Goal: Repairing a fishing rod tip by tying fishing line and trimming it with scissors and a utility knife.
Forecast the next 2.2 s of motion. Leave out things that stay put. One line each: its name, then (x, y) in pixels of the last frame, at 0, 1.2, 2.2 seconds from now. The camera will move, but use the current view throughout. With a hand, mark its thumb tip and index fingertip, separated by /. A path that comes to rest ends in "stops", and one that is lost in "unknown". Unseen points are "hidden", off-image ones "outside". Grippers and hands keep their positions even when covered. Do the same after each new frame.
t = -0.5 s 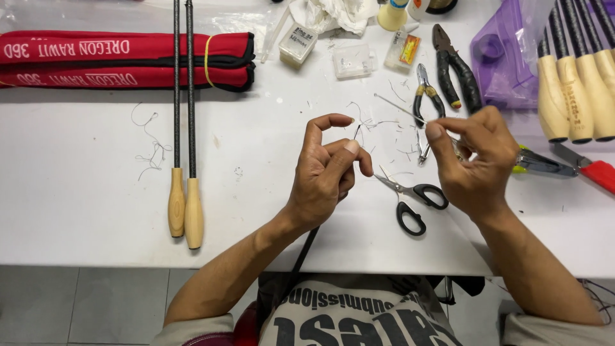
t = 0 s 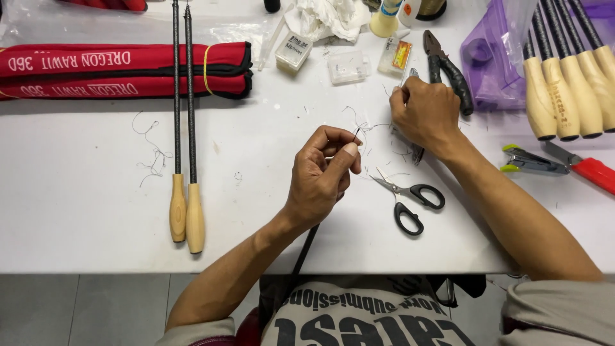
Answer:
thin black fishing rod section: (312, 234) (314, 230) (334, 224)
small silver metal tool: (418, 154) (423, 143) (423, 129)
left hand: (351, 146)/(357, 144) (349, 145)/(358, 143) (388, 137)/(387, 143)
right hand: (400, 89)/(409, 100) (409, 145)/(421, 142) (420, 122)/(426, 125)

